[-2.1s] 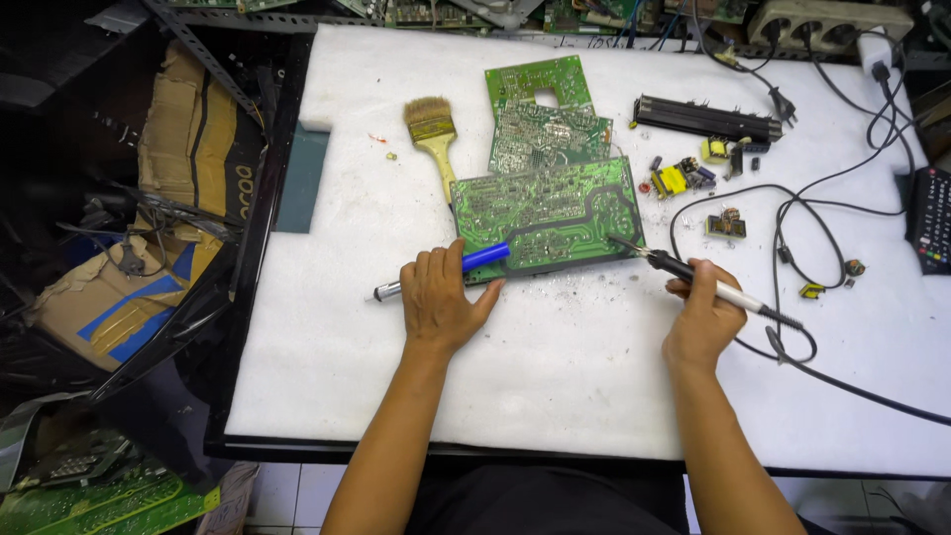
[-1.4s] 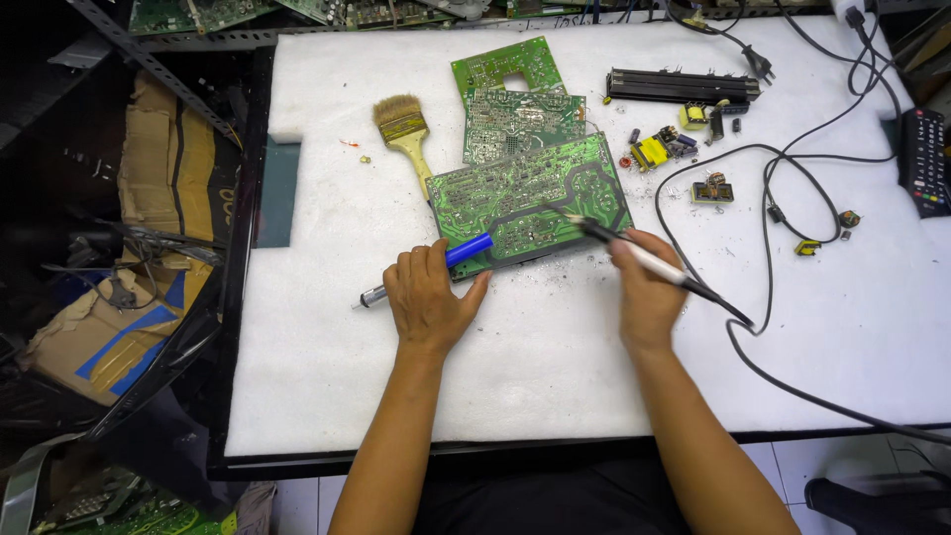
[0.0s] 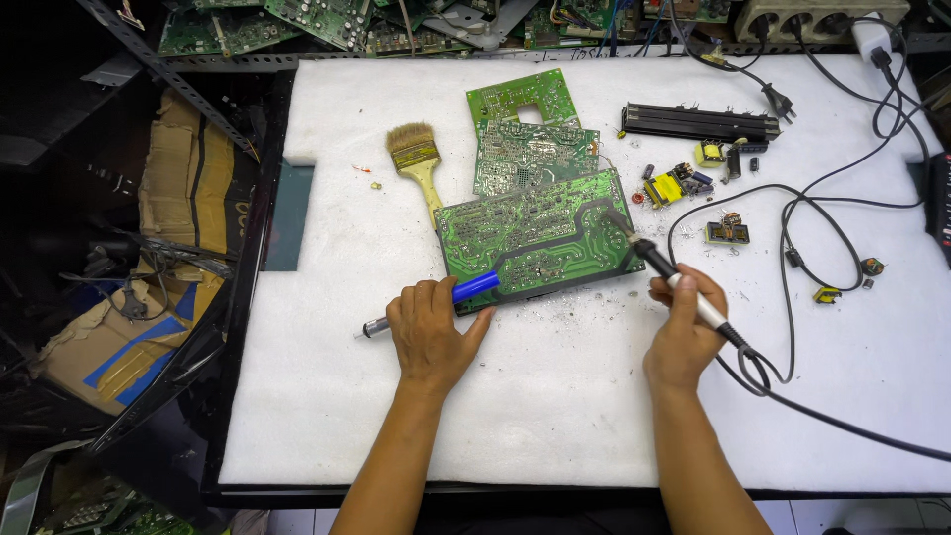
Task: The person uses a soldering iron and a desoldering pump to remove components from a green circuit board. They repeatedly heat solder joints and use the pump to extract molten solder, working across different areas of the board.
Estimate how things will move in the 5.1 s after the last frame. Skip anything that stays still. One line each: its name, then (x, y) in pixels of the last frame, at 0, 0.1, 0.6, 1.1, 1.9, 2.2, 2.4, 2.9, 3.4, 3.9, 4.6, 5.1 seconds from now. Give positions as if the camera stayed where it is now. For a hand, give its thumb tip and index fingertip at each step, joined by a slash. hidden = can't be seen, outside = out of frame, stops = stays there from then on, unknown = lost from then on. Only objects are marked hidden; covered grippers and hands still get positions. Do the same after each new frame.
soldering iron with white and black handle: (682, 285) (657, 300) (706, 295) (731, 276) (635, 232) (670, 228) (638, 234) (670, 230) (652, 232) (642, 232) (669, 228) (646, 234)
blue and silver desoldering pump: (431, 305) (432, 304) (433, 304) (434, 305) (435, 304) (436, 303) (435, 303) (430, 338) (413, 292) (403, 240) (396, 258) (394, 255)
left hand: (490, 308)/(455, 282) (490, 309)/(457, 285) (491, 308)/(456, 283) (491, 308)/(456, 283) (491, 306)/(458, 281) (490, 305)/(458, 281) (492, 305)/(458, 280) (444, 323)/(431, 307) (437, 292)/(411, 270) (426, 238)/(404, 217) (425, 249)/(398, 230) (424, 246)/(396, 228)
right hand: (688, 279)/(679, 270) (659, 285)/(645, 284) (711, 278)/(699, 284) (740, 260)/(723, 259) (631, 212)/(620, 225) (670, 207)/(655, 216) (636, 214)/(628, 225) (668, 207)/(657, 219) (648, 211)/(636, 223) (640, 209)/(629, 222) (673, 204)/(659, 214) (641, 211)/(630, 225)

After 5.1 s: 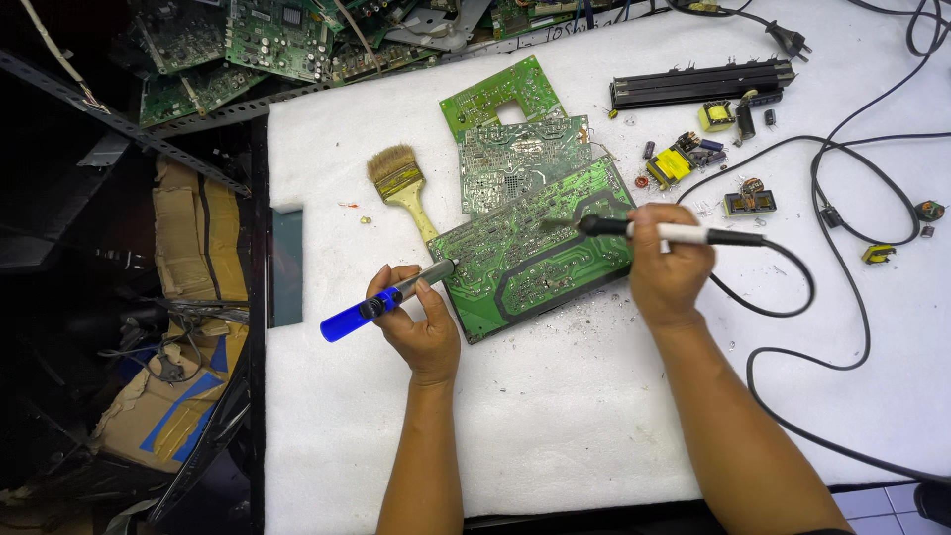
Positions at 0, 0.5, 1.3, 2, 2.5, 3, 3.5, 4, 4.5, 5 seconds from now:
soldering iron with white and black handle: (654, 230) (646, 229) (754, 178) (743, 183) (742, 181) (742, 184) (750, 188) (712, 203) (714, 210) (714, 211)
right hand: (644, 207)/(635, 223) (636, 209)/(628, 222) (749, 169)/(759, 172) (735, 171)/(747, 174) (736, 168)/(744, 172) (735, 171)/(744, 175) (740, 177)/(750, 177) (698, 188)/(707, 192) (700, 194)/(706, 202) (701, 193)/(710, 200)

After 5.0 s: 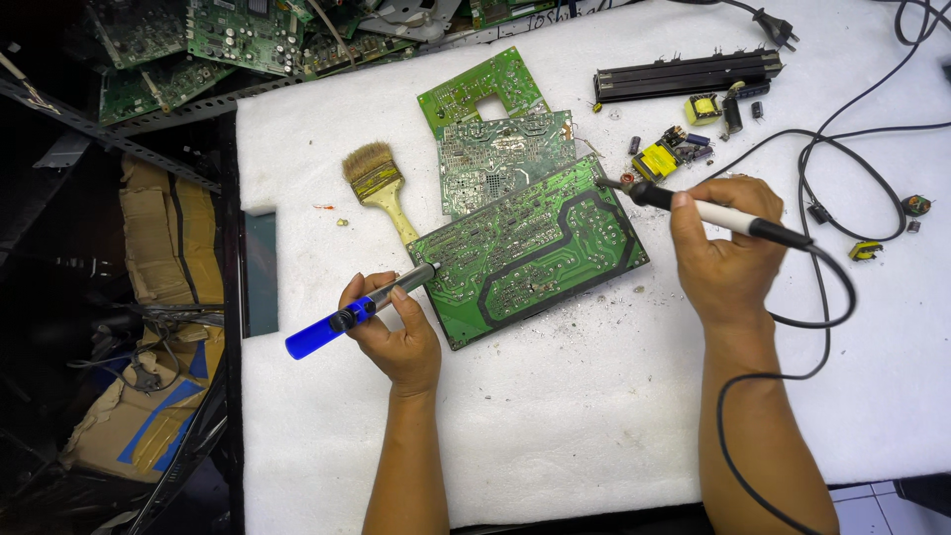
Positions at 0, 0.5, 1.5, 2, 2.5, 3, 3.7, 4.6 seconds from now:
soldering iron with white and black handle: (700, 211) (712, 210) (723, 203) (697, 201) (675, 210) (714, 192) (695, 208) (678, 220)
blue and silver desoldering pump: (363, 309) (363, 308) (363, 308) (369, 308) (369, 308) (367, 307) (367, 307) (370, 226)
left hand: (394, 293)/(360, 281) (395, 293)/(362, 281) (395, 292)/(362, 280) (401, 289)/(365, 279) (400, 291)/(366, 279) (399, 290)/(364, 276) (401, 289)/(366, 276) (408, 224)/(379, 221)
right hand: (686, 192)/(695, 200) (700, 190)/(709, 202) (712, 182)/(718, 191) (686, 186)/(695, 192) (669, 191)/(677, 200) (707, 173)/(711, 183) (684, 186)/(691, 196) (663, 197)/(675, 215)

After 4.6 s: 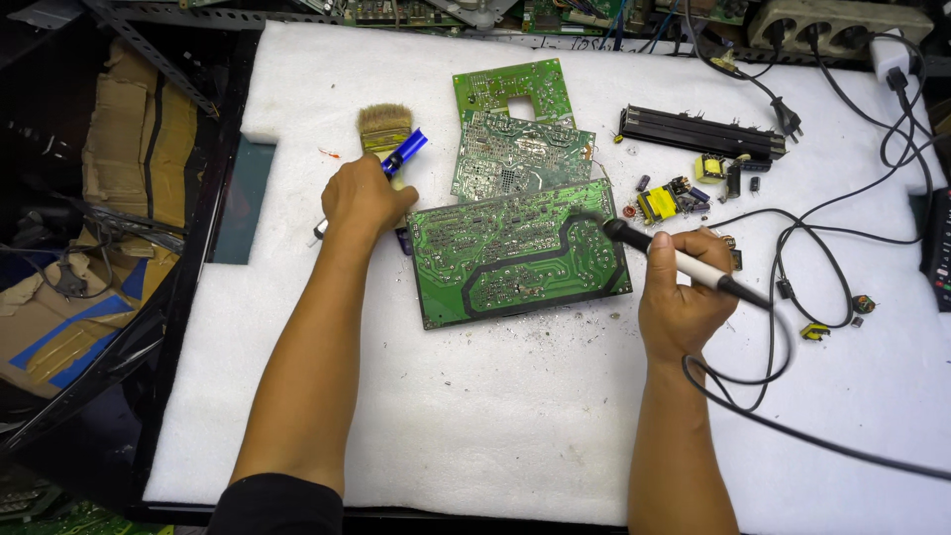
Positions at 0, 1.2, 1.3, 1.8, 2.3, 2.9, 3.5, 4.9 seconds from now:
soldering iron with white and black handle: (672, 257) (652, 252) (629, 260) (595, 265) (596, 271) (551, 288) (564, 281) (538, 290)
blue and silver desoldering pump: (370, 184) (362, 240) (363, 239) (354, 235) (345, 235) (335, 235) (324, 234) (322, 233)
left hand: (408, 194)/(380, 182) (383, 235)/(362, 217) (384, 235)/(362, 215) (378, 231)/(352, 210) (372, 229)/(344, 210) (360, 228)/(333, 211) (350, 230)/(323, 213) (347, 227)/(321, 212)
right hand: (664, 232)/(670, 251) (650, 231)/(650, 244) (621, 238)/(625, 250) (585, 249)/(591, 258) (588, 252)/(591, 263) (540, 273)/(544, 283) (553, 266)/(558, 273) (518, 279)/(532, 280)

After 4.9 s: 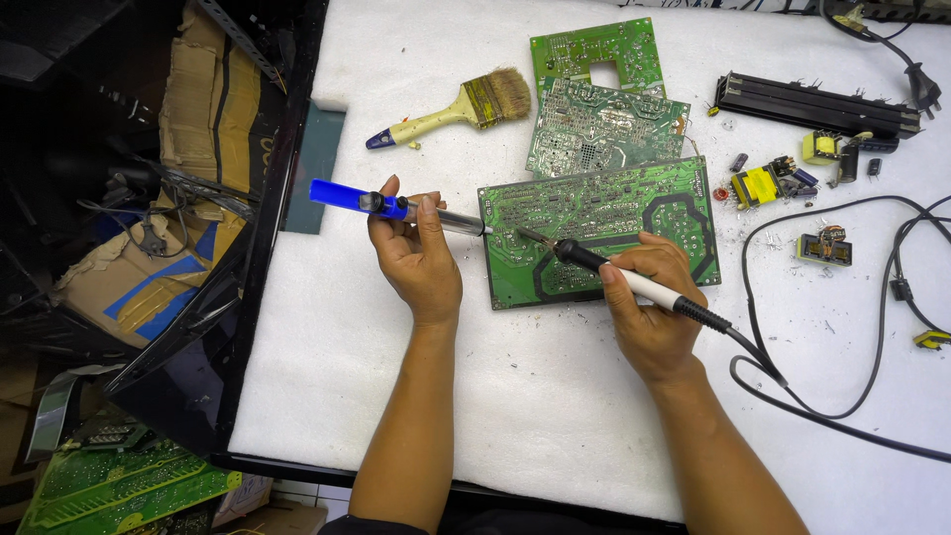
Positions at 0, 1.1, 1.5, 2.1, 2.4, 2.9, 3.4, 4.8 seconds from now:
soldering iron with white and black handle: (624, 278) (626, 279) (625, 277) (634, 276) (639, 275) (635, 272) (656, 273) (665, 270)
blue and silver desoldering pump: (398, 208) (397, 209) (396, 210) (408, 210) (410, 210) (415, 209) stops
left hand: (424, 203)/(398, 186) (423, 203)/(397, 186) (423, 205)/(395, 186) (433, 204)/(405, 184) (434, 204)/(406, 183) (440, 204)/(411, 182) stops
right hand: (603, 264)/(617, 267) (607, 264)/(618, 268) (607, 262)/(617, 267) (617, 261)/(628, 268) (623, 258)/(631, 265) (615, 257)/(629, 263) (637, 252)/(647, 262) (648, 249)/(654, 262)

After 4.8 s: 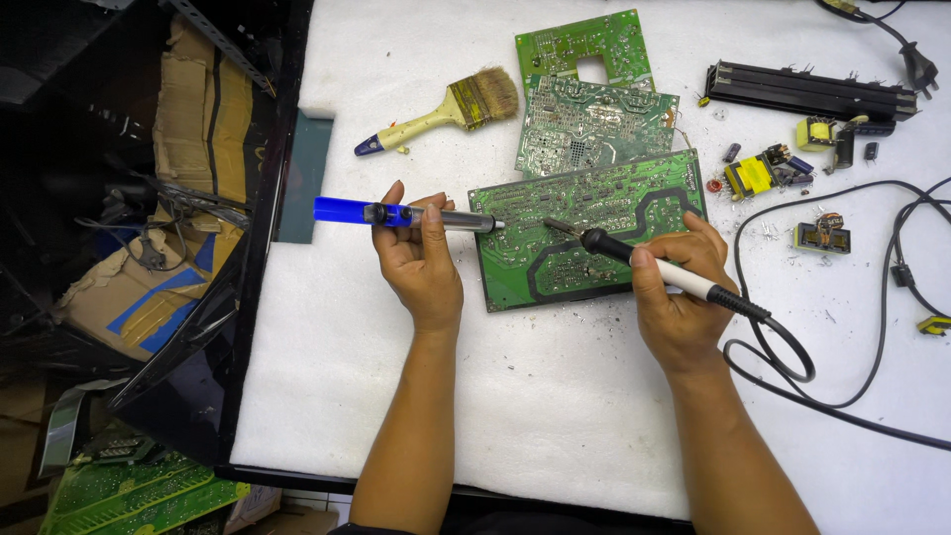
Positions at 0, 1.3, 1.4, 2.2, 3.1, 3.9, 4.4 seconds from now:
soldering iron with white and black handle: (657, 267) (674, 240) (675, 241) (678, 240) (679, 249) (630, 309) (623, 312)
right hand: (639, 247)/(646, 259) (656, 227)/(670, 232) (656, 224)/(669, 230) (671, 221)/(674, 231) (656, 238)/(667, 230) (608, 298)/(622, 290) (604, 299)/(614, 294)

